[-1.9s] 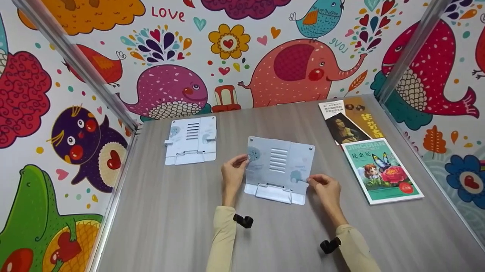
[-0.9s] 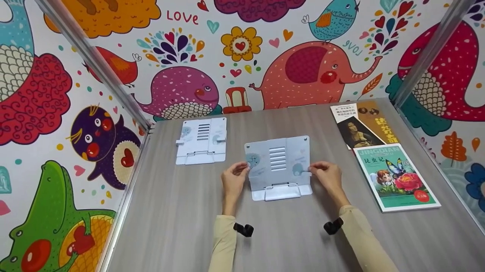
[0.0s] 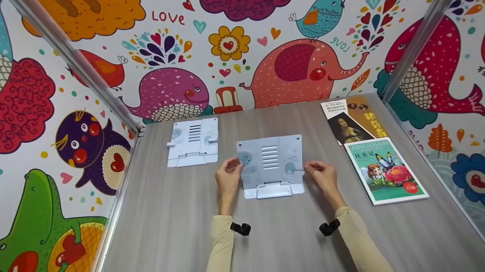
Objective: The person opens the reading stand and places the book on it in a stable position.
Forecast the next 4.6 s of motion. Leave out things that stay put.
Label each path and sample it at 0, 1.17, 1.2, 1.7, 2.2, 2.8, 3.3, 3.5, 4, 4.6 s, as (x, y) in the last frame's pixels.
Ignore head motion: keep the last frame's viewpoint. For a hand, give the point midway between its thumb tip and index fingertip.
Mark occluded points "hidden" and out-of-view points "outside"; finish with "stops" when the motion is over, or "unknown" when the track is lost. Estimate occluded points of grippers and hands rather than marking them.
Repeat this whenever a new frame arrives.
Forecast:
green illustrated book: (385, 170) (383, 170) (382, 170) (381, 172) (375, 180) (384, 177) (389, 171) (389, 166) (363, 154) (311, 138)
left hand: (239, 165) (362, 193) (363, 193) (370, 196) (366, 200) (365, 203) (354, 193) (349, 186) (320, 171) (277, 159)
right hand: (308, 170) (414, 183) (415, 184) (415, 189) (414, 198) (411, 198) (407, 185) (407, 184) (379, 171) (332, 152)

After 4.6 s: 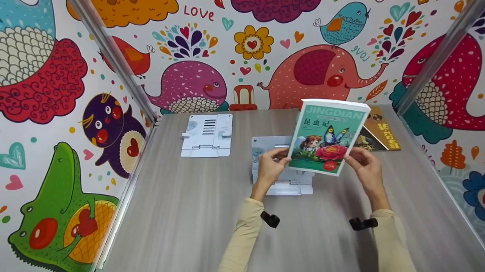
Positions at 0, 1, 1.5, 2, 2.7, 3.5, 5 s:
green illustrated book: (327, 138) (292, 139) (288, 141) (287, 148) (284, 154) stops
left hand: (290, 157) (264, 159) (261, 162) (260, 167) (259, 169) (259, 170) (256, 186)
right hand: (345, 155) (314, 152) (311, 155) (309, 160) (307, 166) (309, 168) (312, 186)

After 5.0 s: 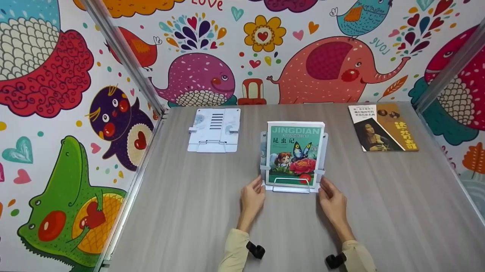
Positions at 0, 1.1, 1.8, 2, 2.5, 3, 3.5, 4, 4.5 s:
white folding reading stand: (293, 165) (303, 140) (306, 132) (307, 131) (311, 126) stops
green illustrated book: (293, 156) (305, 132) (309, 123) (310, 123) (314, 118) stops
left hand: (263, 184) (278, 162) (285, 157) (286, 157) (287, 155) (236, 160) (201, 163) (193, 159) (198, 156)
right hand: (321, 186) (327, 161) (322, 159) (322, 157) (328, 155) (277, 172) (236, 167) (224, 164) (224, 165)

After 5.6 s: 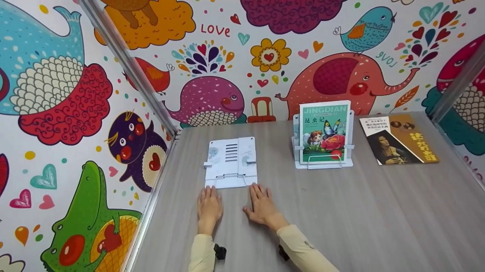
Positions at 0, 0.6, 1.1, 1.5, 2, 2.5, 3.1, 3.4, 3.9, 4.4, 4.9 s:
white folding reading stand: (231, 162) (235, 171) (235, 172) (237, 178) (242, 189) (250, 191) (272, 198) (277, 201) (285, 203) (307, 213) (307, 216)
left hand: (216, 195) (214, 199) (209, 190) (209, 195) (213, 205) (221, 206) (240, 211) (246, 213) (254, 214) (271, 223) (274, 223)
right hand: (248, 200) (257, 199) (258, 187) (266, 189) (271, 195) (281, 199) (303, 206) (309, 210) (319, 214) (341, 227) (343, 230)

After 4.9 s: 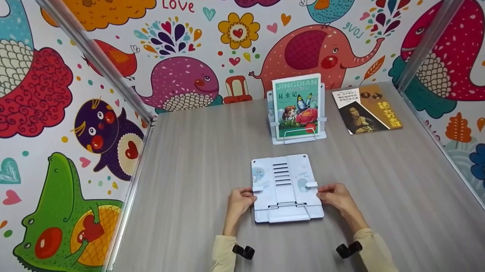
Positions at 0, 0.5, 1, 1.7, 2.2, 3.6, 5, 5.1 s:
left hand: (254, 198) (254, 199) (251, 197) (251, 174) stops
right hand: (317, 197) (317, 198) (318, 197) (305, 212) stops

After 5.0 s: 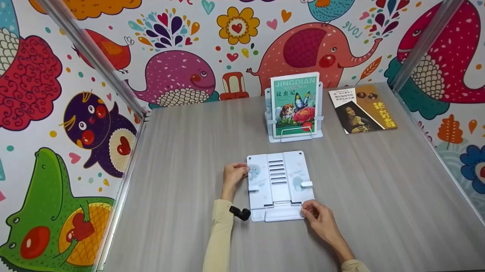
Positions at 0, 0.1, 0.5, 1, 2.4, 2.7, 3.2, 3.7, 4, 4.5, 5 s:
white folding reading stand: (280, 185) (279, 186) (280, 185) (280, 185) (278, 173) (278, 173) (278, 173) (279, 179) stops
left hand: (248, 171) (248, 171) (248, 173) (248, 180) (244, 165) (244, 163) (243, 165) (242, 175) (242, 180) stops
right hand: (301, 214) (302, 214) (316, 198) (310, 179) (312, 159) (312, 155) (313, 155) (316, 166) (318, 174) (319, 179) (321, 173)

